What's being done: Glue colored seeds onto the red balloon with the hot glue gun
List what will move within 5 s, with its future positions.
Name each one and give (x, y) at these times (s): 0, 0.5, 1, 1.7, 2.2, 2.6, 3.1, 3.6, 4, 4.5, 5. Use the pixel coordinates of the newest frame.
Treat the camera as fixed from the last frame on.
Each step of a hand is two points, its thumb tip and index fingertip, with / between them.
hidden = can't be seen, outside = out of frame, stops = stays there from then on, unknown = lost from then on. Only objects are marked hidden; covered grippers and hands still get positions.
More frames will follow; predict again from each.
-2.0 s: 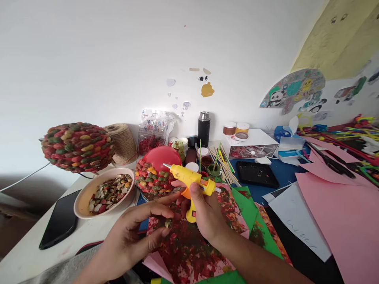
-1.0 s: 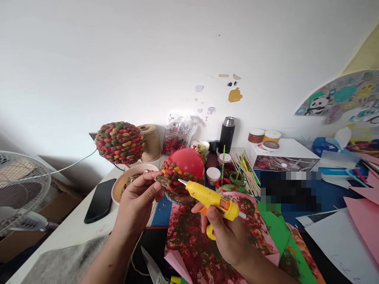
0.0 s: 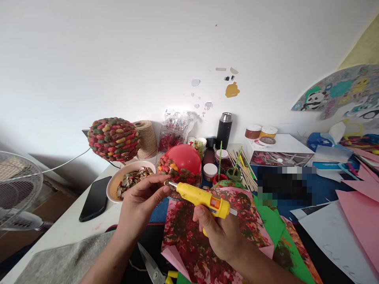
left hand: (170, 186)/(168, 178) (171, 187)/(169, 179) (171, 187)/(169, 179) (170, 187)/(168, 179) (167, 186)/(165, 177) (167, 185)/(164, 176) stops
right hand: (196, 202)/(197, 223) (195, 203)/(195, 225) (195, 202)/(193, 224) (194, 199)/(194, 224) (196, 201)/(196, 224) (195, 202)/(188, 220) (195, 201)/(193, 224) (195, 199)/(199, 225) (195, 199)/(196, 224) stops

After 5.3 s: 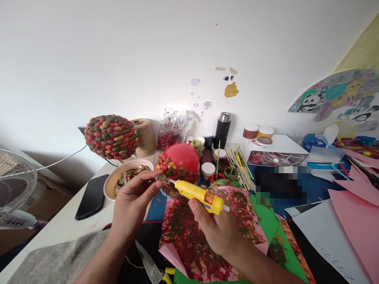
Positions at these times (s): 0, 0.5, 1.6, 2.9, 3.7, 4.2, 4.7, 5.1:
yellow hot glue gun: (197, 194) (197, 194) (195, 196) (215, 177) (214, 177) (214, 178) (211, 179) (211, 180)
olive green seed shell: (162, 178) (161, 177) (160, 177) (129, 164) hidden hidden hidden hidden
left hand: (162, 181)/(159, 173) (160, 182)/(157, 172) (159, 181)/(155, 171) (129, 164)/(121, 158) (172, 161)/(177, 159) stops
right hand: (193, 198)/(195, 222) (193, 198)/(195, 222) (187, 199)/(189, 223) (213, 178)/(202, 200) (212, 179)/(199, 198) (212, 180)/(197, 198) (211, 181)/(195, 200) (210, 183)/(193, 200)

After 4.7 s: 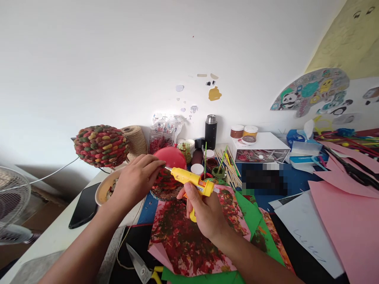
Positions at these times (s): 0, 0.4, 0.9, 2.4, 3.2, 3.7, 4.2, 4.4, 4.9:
yellow hot glue gun: (191, 179) (191, 180) (189, 181) (185, 188) (179, 198) (176, 202) (173, 204) (174, 203) (192, 181)
green seed shell: hidden hidden hidden hidden hidden hidden hidden (122, 178) (172, 194)
left hand: (161, 166)/(165, 164) (160, 165)/(165, 163) (160, 164)/(165, 165) (112, 183)/(117, 184) (115, 182)/(126, 176) (118, 181)/(127, 176) (120, 180)/(124, 177) (123, 180)/(123, 176) (173, 199)/(177, 196)
right hand: (186, 180)/(178, 200) (186, 182)/(176, 200) (185, 182)/(175, 201) (179, 192)/(174, 207) (170, 202)/(169, 217) (167, 206)/(170, 223) (166, 207)/(175, 224) (166, 208)/(173, 225) (186, 184)/(179, 198)

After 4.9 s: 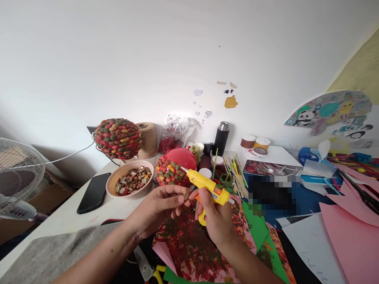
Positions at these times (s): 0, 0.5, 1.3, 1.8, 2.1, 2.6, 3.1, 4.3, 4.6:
yellow hot glue gun: (205, 185) (206, 182) (199, 189) (210, 180) (209, 180) (209, 179) (212, 177) (193, 197) (192, 198)
green seed shell: (186, 195) (188, 197) (187, 207) (180, 201) (184, 208) (187, 215) (200, 240) (164, 184) (165, 185)
left hand: (188, 200)/(189, 198) (187, 202)/(191, 198) (187, 206)/(190, 209) (181, 203)/(183, 200) (185, 210)/(187, 206) (184, 218)/(188, 211) (194, 244)/(206, 239) (166, 186)/(163, 180) (167, 187)/(164, 181)
right hand: (201, 187)/(190, 200) (195, 186)/(193, 197) (187, 192)/(184, 199) (213, 180)/(189, 187) (213, 179)/(189, 185) (213, 179)/(190, 184) (217, 176)/(193, 182) (190, 200)/(183, 216) (188, 201)/(183, 219)

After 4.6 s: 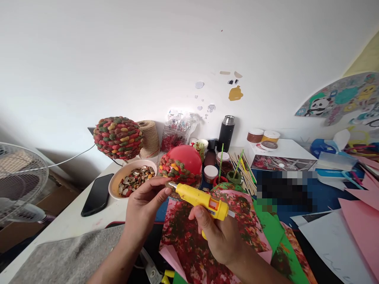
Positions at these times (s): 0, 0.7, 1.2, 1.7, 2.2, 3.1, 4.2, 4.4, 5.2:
yellow hot glue gun: (200, 199) (199, 199) (199, 198) (199, 197) (200, 196) (199, 196) (194, 198) (206, 189) (235, 172)
green seed shell: (169, 185) (170, 186) (170, 186) (168, 185) (167, 184) (165, 183) (160, 180) (139, 169) hidden
left hand: (172, 188)/(168, 181) (172, 189)/(170, 182) (173, 189)/(169, 182) (171, 187)/(167, 181) (169, 187)/(164, 179) (166, 186)/(161, 178) (162, 183)/(156, 177) (139, 172)/(136, 170) (188, 169)/(190, 168)
right hand: (196, 204)/(191, 222) (194, 203)/(187, 224) (194, 202)/(193, 226) (195, 201)/(194, 225) (195, 198)/(194, 223) (194, 201)/(195, 224) (189, 202)/(191, 224) (202, 191)/(197, 214) (239, 171)/(215, 193)

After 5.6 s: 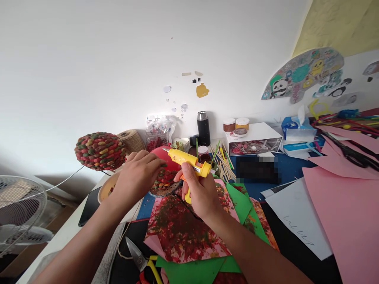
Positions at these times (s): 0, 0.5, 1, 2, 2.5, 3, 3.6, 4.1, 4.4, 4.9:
yellow hot glue gun: (187, 161) (183, 164) (181, 166) (178, 168) (176, 170) (177, 170) (178, 171) (175, 173) stops
red balloon partly covered with seeds: (164, 168) (164, 168) (164, 168) (164, 168) (164, 168) (162, 168) (161, 168) (159, 167) (157, 167) (154, 169)
left hand: (162, 165)/(165, 167) (162, 164)/(160, 170) (160, 163)/(160, 168) (159, 164)/(159, 169) (157, 165)/(160, 166) (160, 174)/(149, 154) (157, 174)/(146, 155) (156, 169)/(145, 154) (154, 166)/(145, 153) (148, 166)/(146, 152)
right hand: (183, 161)/(176, 181) (177, 166)/(171, 184) (174, 169)/(170, 185) (170, 172)/(173, 193) (169, 174)/(170, 196) (169, 174)/(170, 194) (170, 174)/(164, 187) (167, 179)/(164, 192) stops

